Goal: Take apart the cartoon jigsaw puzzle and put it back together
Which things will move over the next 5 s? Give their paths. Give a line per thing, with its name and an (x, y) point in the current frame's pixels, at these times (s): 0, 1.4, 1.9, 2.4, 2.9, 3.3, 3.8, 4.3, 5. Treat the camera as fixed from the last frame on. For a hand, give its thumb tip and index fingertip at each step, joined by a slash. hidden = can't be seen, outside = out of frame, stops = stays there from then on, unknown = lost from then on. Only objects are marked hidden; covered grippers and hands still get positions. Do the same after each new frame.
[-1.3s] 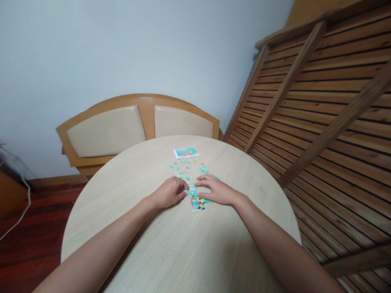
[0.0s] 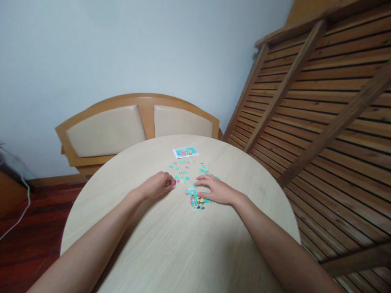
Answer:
pink puzzle piece: (173, 186) (180, 191) (176, 194) hidden hidden hidden hidden hidden hidden
pink and white puzzle piece: hidden hidden hidden hidden (221, 169) (230, 179) (214, 187) (192, 182) (189, 188)
left hand: (174, 186)/(174, 188) (179, 190)/(182, 190) (173, 190)/(175, 195) (179, 193)/(179, 192) (179, 187)/(178, 188) (182, 187)/(180, 187) (181, 188)/(180, 187) (190, 186)/(190, 187) (187, 188)/(188, 189)
right hand: (197, 196)/(194, 187) (197, 194)/(194, 186) (200, 188)/(197, 179) (201, 170)/(202, 158) (222, 171)/(220, 169) (233, 185)/(228, 182) (216, 193)/(211, 191) (192, 180)/(195, 179) (189, 188)/(190, 187)

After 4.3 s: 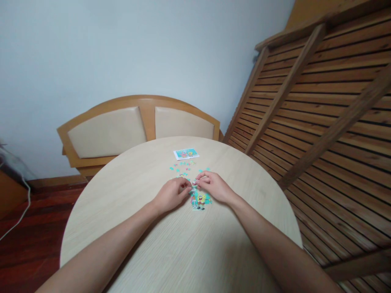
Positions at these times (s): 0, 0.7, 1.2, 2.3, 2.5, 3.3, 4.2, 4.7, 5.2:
pink and white puzzle piece: (194, 184) (190, 191) (190, 195) (189, 195) (190, 194) (190, 194) (190, 194) hidden hidden
pink patterned puzzle piece: hidden hidden hidden (176, 190) (176, 190) (177, 192) (183, 194) (189, 197) (190, 198)
left hand: (191, 188)/(191, 189) (188, 190)/(189, 192) (186, 195)/(189, 198) (175, 184)/(176, 182) (177, 186)/(179, 185) (179, 192)/(177, 191) (184, 197)/(184, 195) (193, 201)/(190, 196) (193, 200)/(191, 197)
right hand: (194, 182)/(196, 181) (190, 190)/(191, 190) (195, 201)/(192, 194) (195, 202)/(188, 199) (194, 202)/(188, 199) (195, 201)/(189, 198) stops

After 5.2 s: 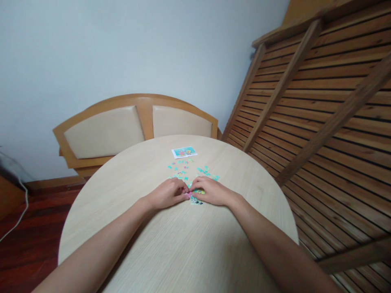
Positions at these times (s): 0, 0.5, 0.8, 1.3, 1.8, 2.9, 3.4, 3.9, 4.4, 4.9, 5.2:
pink puzzle piece: hidden hidden hidden (167, 194) (169, 196) (175, 195) (184, 196) stops
left hand: (190, 197)/(188, 195) (189, 198)/(187, 196) (180, 190)/(181, 187) (168, 196)/(168, 193) (168, 197)/(168, 197) (174, 197)/(175, 195) (184, 196)/(184, 195) (185, 197)/(184, 197) (176, 182)/(177, 182) (178, 182)/(181, 174) (178, 184)/(182, 179)

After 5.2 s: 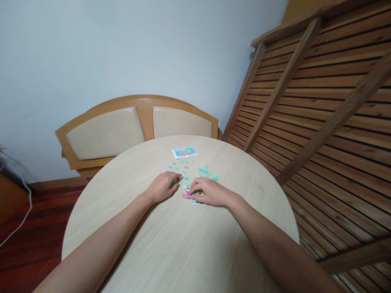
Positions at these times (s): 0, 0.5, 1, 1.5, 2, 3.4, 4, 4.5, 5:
cream and green puzzle piece: (181, 183) (180, 186) (179, 189) (178, 193) (180, 200) (186, 200) stops
left hand: (179, 184)/(182, 179) (177, 185)/(179, 185) (180, 187)/(184, 188) (176, 193)/(179, 194) (181, 206)/(185, 200) (187, 204)/(189, 199) (184, 205)/(186, 201) stops
right hand: (190, 198)/(188, 197) (186, 198)/(181, 193) (192, 183)/(189, 178) (193, 193)/(189, 184) (193, 200)/(189, 187) (193, 201)/(188, 188) unknown

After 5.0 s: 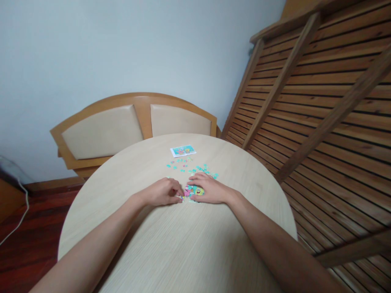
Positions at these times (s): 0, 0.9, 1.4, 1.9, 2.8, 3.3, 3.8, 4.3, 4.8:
pink puzzle piece with teal edge: (185, 165) (185, 165) (185, 165) (185, 165) (185, 165) (182, 167) (181, 175) (179, 183) (177, 187)
left hand: (182, 201)/(183, 199) (166, 178)/(169, 175) (172, 174)/(172, 165) (170, 168)/(171, 160) (169, 171)/(169, 171) (181, 177)/(184, 168) (179, 180)/(179, 180) (178, 184)/(183, 184) (176, 186)/(178, 188)

